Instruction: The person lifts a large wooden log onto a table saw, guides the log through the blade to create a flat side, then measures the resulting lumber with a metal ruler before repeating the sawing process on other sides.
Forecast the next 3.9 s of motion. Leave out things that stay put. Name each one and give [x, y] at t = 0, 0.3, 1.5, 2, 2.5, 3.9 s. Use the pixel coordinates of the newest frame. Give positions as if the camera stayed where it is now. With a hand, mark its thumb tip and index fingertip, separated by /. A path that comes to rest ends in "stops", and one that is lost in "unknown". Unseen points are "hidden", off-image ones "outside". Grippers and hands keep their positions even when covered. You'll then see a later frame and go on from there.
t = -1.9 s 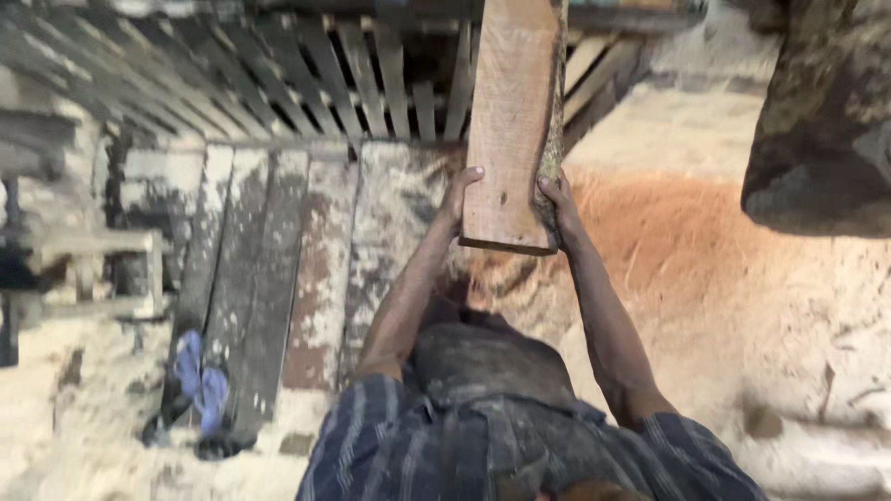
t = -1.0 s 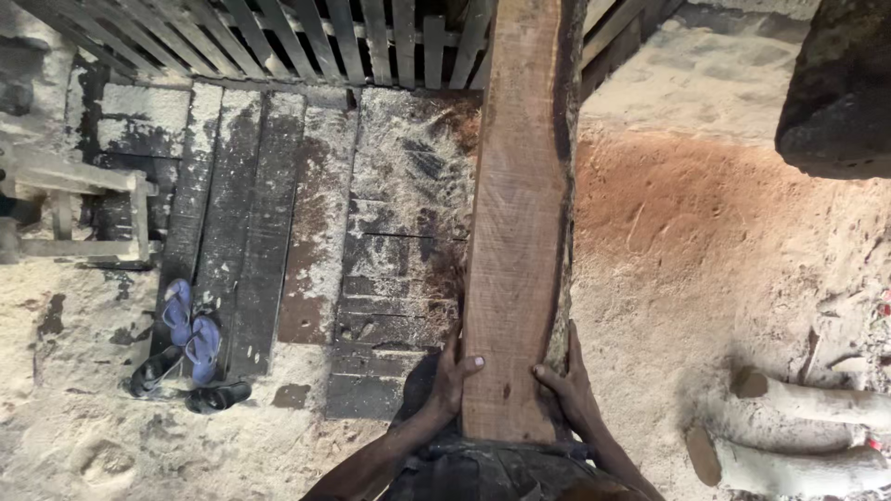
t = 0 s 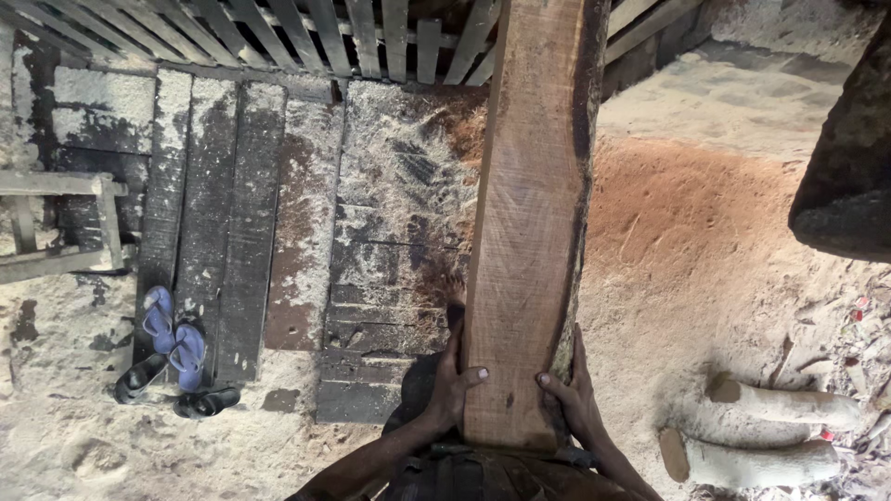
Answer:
large sawn wooden log: [536, 181] [535, 187] [539, 177] [538, 173] [540, 167] [531, 120]
left hand: [486, 375]/[466, 321] [484, 376]/[467, 322] [485, 367]/[468, 318] [486, 364]/[468, 313] [484, 360]/[467, 306] [478, 324]/[467, 271]
right hand: [539, 378]/[577, 327] [539, 379]/[578, 329] [544, 374]/[581, 322] [543, 369]/[578, 319] [542, 364]/[578, 312] [539, 324]/[566, 265]

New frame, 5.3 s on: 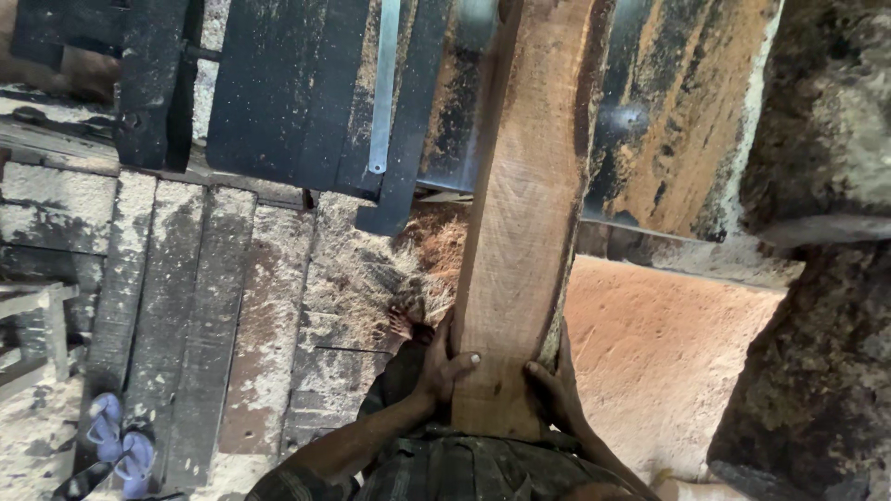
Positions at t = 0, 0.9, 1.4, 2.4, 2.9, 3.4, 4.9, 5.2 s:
large sawn wooden log: [529, 188] [535, 132] [532, 97] [534, 51] [532, 14] outside outside outside
left hand: [472, 359]/[455, 307] [486, 279]/[471, 234] [488, 237]/[465, 195] [491, 212]/[466, 156] [489, 146]/[469, 100] [494, 93]/[473, 43] [571, 24]/[535, 13] [529, 69]/[500, 26]
right hand: [528, 368]/[552, 317] [517, 318]/[569, 265] [523, 274]/[572, 224] [533, 194]/[581, 144] [534, 136]/[586, 85] [538, 86]/[588, 41] outside outside

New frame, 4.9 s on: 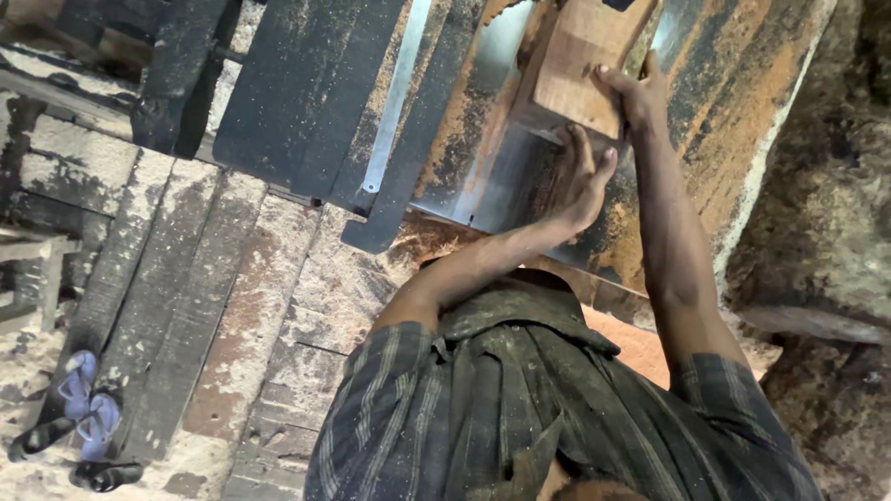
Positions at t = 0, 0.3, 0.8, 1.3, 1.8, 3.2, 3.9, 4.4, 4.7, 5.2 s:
large sawn wooden log: [590, 58] [577, 64] [603, 68] [603, 68] [603, 68] [467, 455] outside outside outside outside
dark wooden spacer strip: [425, 111] [425, 111] [414, 147] [446, 266] [414, 153] hidden hidden hidden hidden hidden
left hand: [608, 152]/[573, 126] [561, 192]/[539, 145] [403, 283]/[363, 263] [403, 420]/[398, 397] [473, 307]/[457, 278] outside outside outside outside outside
right hand: [606, 75]/[633, 55] [609, 41]/[622, 24] [531, 142]/[547, 141] [409, 397]/[440, 339] [411, 199]/[435, 145] outside outside outside outside outside

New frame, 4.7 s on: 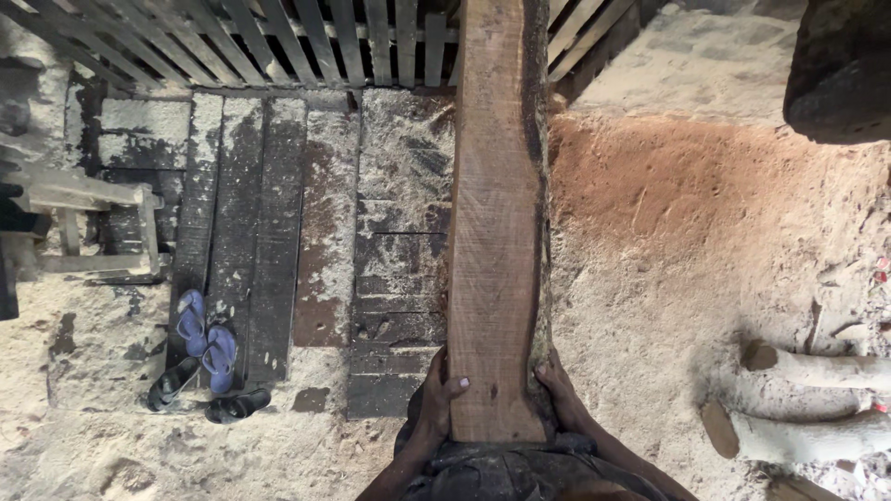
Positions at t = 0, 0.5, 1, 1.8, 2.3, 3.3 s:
large sawn wooden log: [498, 181] [505, 200] [503, 205] [511, 194] [516, 184] [517, 155]
left hand: [464, 384]/[453, 344] [467, 404]/[457, 361] [468, 405]/[454, 360] [472, 395]/[459, 350] [475, 391]/[459, 345] [475, 359]/[456, 317]
right hand: [540, 367]/[536, 342] [543, 385]/[540, 356] [541, 389]/[544, 353] [545, 379]/[541, 346] [547, 373]/[538, 346] [546, 349]/[538, 320]

